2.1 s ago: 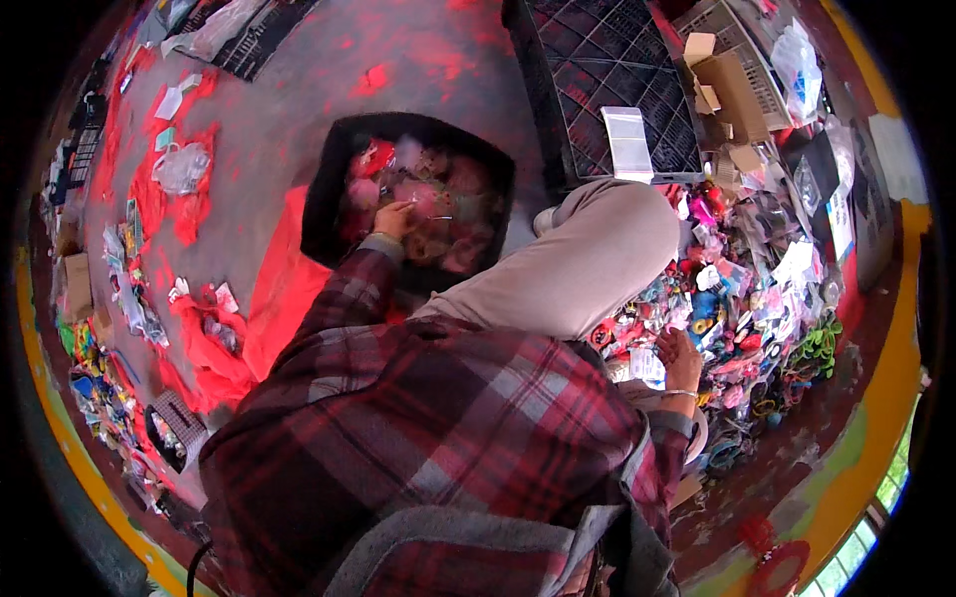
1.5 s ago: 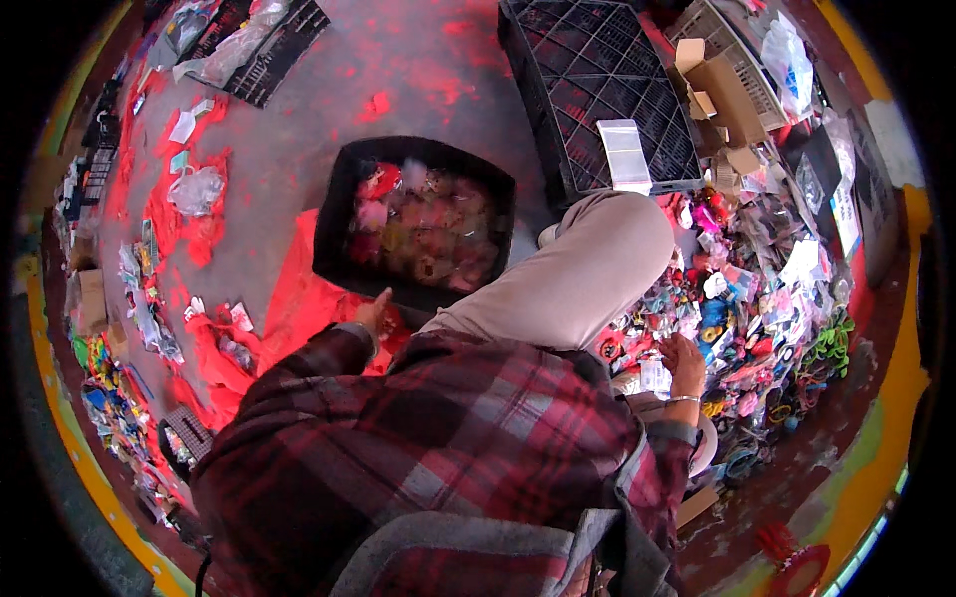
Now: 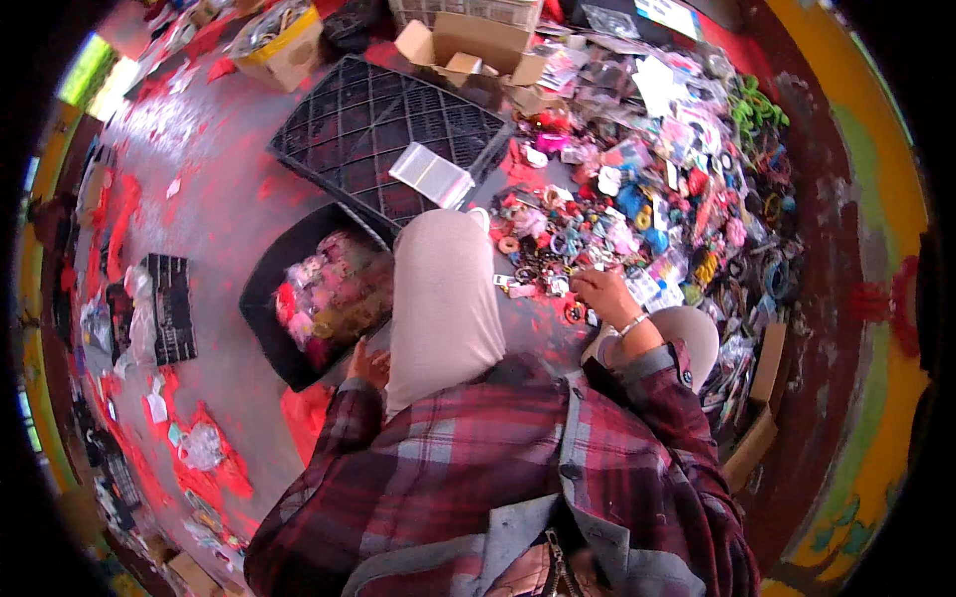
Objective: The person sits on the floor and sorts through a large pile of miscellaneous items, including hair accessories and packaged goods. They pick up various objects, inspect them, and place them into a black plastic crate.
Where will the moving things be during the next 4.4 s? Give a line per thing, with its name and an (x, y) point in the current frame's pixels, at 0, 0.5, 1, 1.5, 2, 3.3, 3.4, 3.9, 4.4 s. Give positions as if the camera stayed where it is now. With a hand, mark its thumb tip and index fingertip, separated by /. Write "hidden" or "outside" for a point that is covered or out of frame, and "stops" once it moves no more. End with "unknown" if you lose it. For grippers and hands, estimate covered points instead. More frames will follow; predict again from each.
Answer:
magenta feather hair accessory: (551, 142) (551, 142) (551, 142) (566, 139) (561, 160) (584, 159) stops
red fluffy hair accessory: (550, 121) (550, 121) (550, 121) (550, 121) (550, 121) (574, 201) (578, 226) (578, 237) (578, 237)
left hand: (365, 339)/(386, 346) (354, 161)/(367, 159) (562, 163)/(556, 163) (558, 154)/(564, 145) (549, 163)/(552, 162) (573, 207)/(578, 196) (573, 225)/(585, 214) (570, 143)/(570, 124) (568, 169)/(575, 155)
right hand: (577, 283)/(575, 281) (570, 312)/(566, 301) (592, 313)/(593, 310) (630, 269)/(625, 252) (625, 279)/(621, 261) (626, 267)/(624, 249) (624, 273)/(622, 254) (638, 261)/(630, 248) (636, 255)/(634, 239)

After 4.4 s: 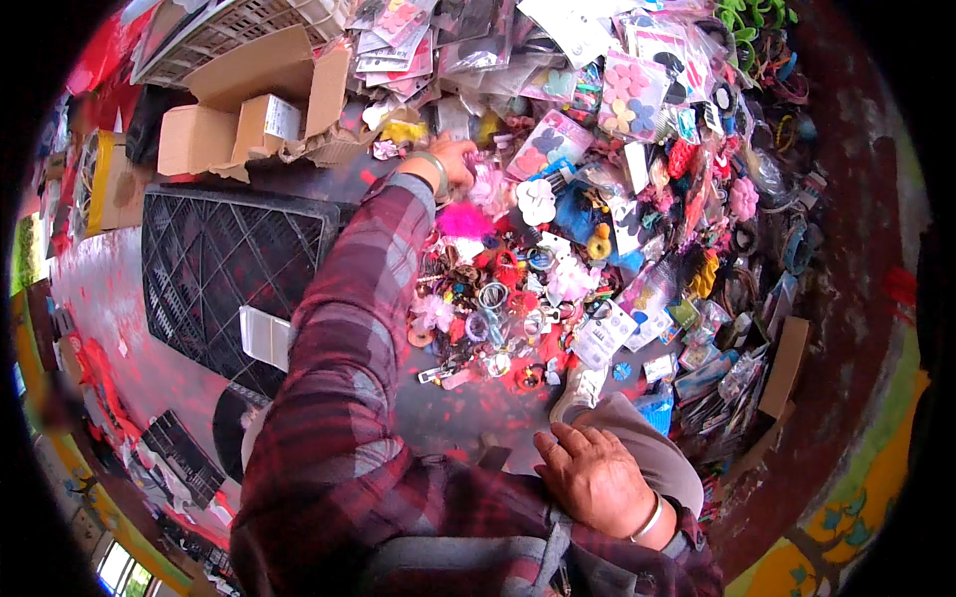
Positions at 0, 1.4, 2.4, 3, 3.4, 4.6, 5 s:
clear plastic bag with black hair bun maker: (453, 118) (458, 154) (433, 481) (414, 425) (407, 437) (417, 392) (406, 455)
long pink and white printed insert card: hidden (456, 149) (421, 525) (399, 447) (390, 466) (397, 430) (410, 507)
cream beaded hair tie: (469, 158) hidden hidden hidden hidden (385, 359) (385, 359)
left hand: (465, 184)/(472, 150) (467, 202)/(457, 175) (432, 560)/(453, 520) (408, 498)/(405, 458) (330, 499)/(353, 448) (203, 409)/(223, 389) (294, 529)/(370, 464)
right hand: (547, 470)/(546, 440) (547, 503)/(543, 478) (536, 518)/(518, 499) (532, 463)/(518, 435) (532, 481)/(525, 441) (567, 451)/(560, 424) (578, 495)/(566, 520)

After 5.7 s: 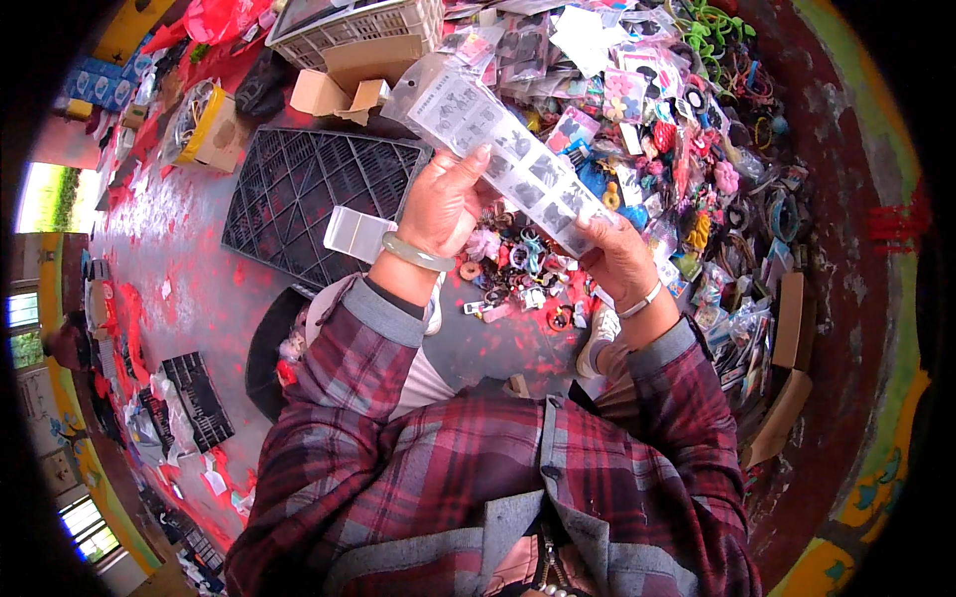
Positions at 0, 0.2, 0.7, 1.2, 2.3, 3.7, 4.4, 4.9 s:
clear plastic bag with black hair bun maker: (500, 155) (509, 150) (479, 167) (491, 173) (504, 159) (512, 166) (496, 151) (464, 131)
long pink and white printed insert card: (503, 158) (512, 152) (471, 162) (482, 168) (499, 156) (507, 165) (498, 153) (467, 131)
left hand: (479, 145)/(493, 126) (466, 141)/(488, 127) (452, 134)/(464, 118) (459, 135)/(474, 112) (392, 119)/(391, 115) (390, 126)/(399, 120) (508, 159)/(534, 154) (517, 166)/(522, 144)
right hand: (585, 216)/(565, 191) (580, 219)/(579, 188) (581, 230)/(556, 193) (583, 211)/(564, 195) (612, 202)/(597, 182) (614, 199)/(598, 184) (582, 222)/(570, 202) (543, 208)/(569, 208)

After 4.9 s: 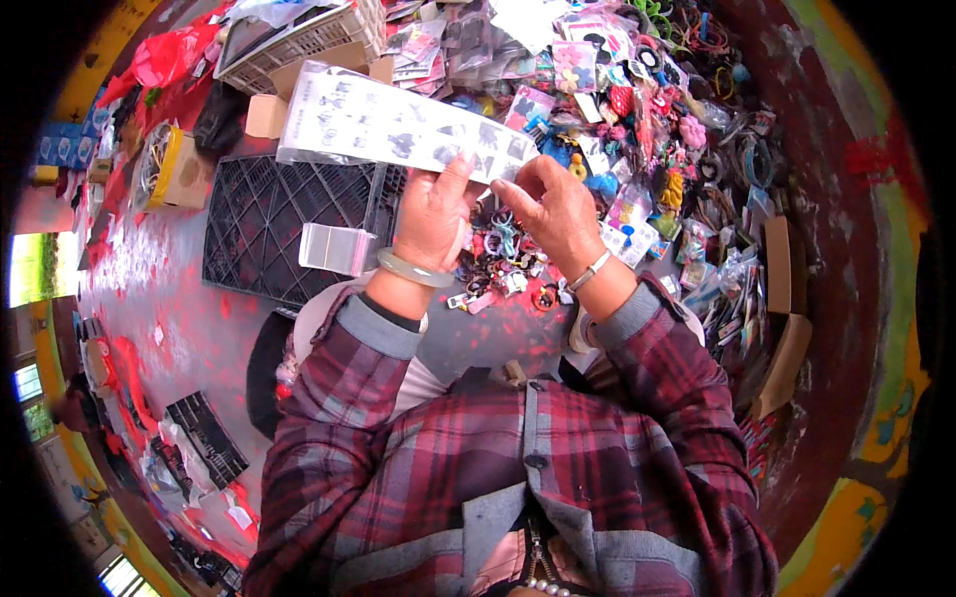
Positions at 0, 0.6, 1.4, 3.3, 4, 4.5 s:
clear plastic bag with black hair bun maker: (406, 128) (437, 138) (432, 138) (435, 150) (416, 140) (417, 132)
long pink and white printed insert card: (409, 128) (440, 139) (434, 139) (438, 151) (420, 141) (420, 132)
left hand: (464, 154)/(467, 131) (496, 178)/(502, 158) (460, 157)/(466, 135) (459, 152)/(470, 148) (431, 138)/(443, 127) (451, 139)/(463, 127)
right hand: (499, 191)/(528, 186) (516, 196)/(519, 200) (542, 169)/(542, 144) (523, 220)/(524, 212) (531, 196)/(522, 186) (541, 179)/(535, 174)

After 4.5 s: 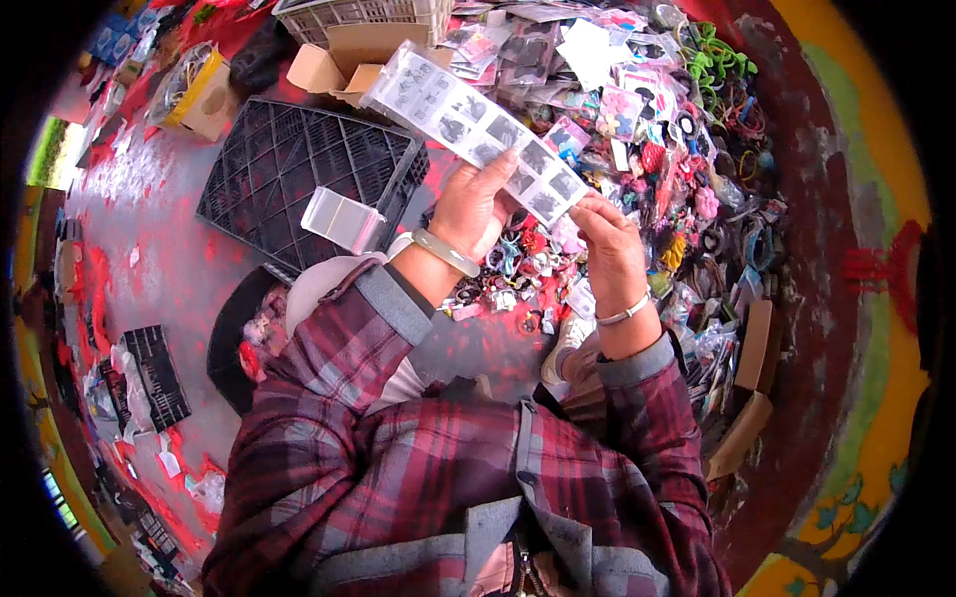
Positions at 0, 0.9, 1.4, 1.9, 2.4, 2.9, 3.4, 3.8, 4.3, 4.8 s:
clear plastic bag with black hair bun maker: (478, 133) (468, 137) (468, 141) (469, 146) (468, 136) (468, 144) (476, 144) (470, 142) (386, 105) (376, 120)
long pink and white printed insert card: (481, 134) (470, 139) (471, 142) (472, 147) (471, 137) (471, 147) (481, 148) (484, 153) (507, 157) (604, 165)
left hand: (512, 151)/(524, 143) (508, 150)/(511, 127) (471, 118)/(486, 115) (448, 113)/(479, 114) (460, 115)/(486, 111) (450, 116)/(478, 113) (467, 120)/(492, 117) (464, 118)/(479, 114) (389, 93)/(410, 86) (339, 95)/(368, 87)
right hand: (577, 213)/(573, 207) (553, 222)/(550, 228) (557, 214)/(553, 222) (545, 226)/(540, 223) (548, 219)/(551, 224) (566, 209)/(556, 204) (564, 211)/(551, 202) (560, 214)/(548, 204) (603, 212)/(596, 209) (690, 214)/(688, 216)

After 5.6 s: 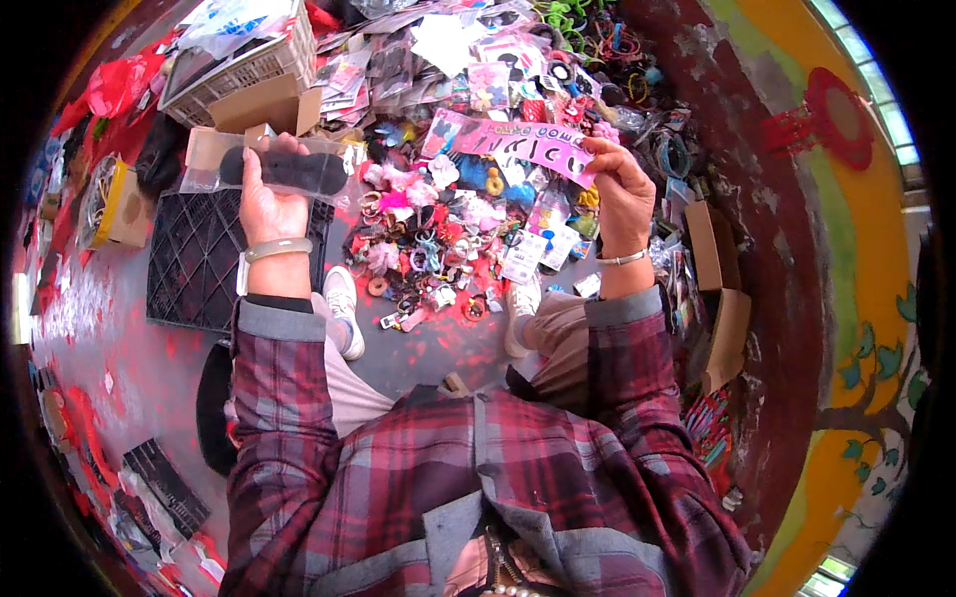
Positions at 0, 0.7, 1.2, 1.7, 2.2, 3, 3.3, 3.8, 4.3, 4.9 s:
clear plastic bag with black hair bun maker: (276, 169) (320, 160) (367, 177) (368, 171) (374, 167) (413, 124) (413, 121) (376, 158) (396, 151) (374, 151)
long pink and white printed insert card: (511, 146) (664, 168) hidden hidden hidden hidden hidden hidden hidden hidden
left hand: (246, 155)/(268, 142) (291, 138)/(314, 135) (357, 146)/(371, 143) (368, 150)/(386, 138) (375, 146)/(395, 140) (433, 183)/(444, 168) (431, 177)/(435, 148) (352, 143)/(358, 133) (351, 142)/(386, 142) (352, 142)/(365, 132)
right hand: (595, 177)/(592, 168) (685, 199)/(691, 190) (485, 206)/(486, 142) (438, 206)/(446, 199) (437, 202)/(427, 198) (460, 178)/(449, 175) (467, 177)/(456, 169) (473, 172)/(455, 167) (470, 174)/(453, 153) (462, 169)/(452, 172)

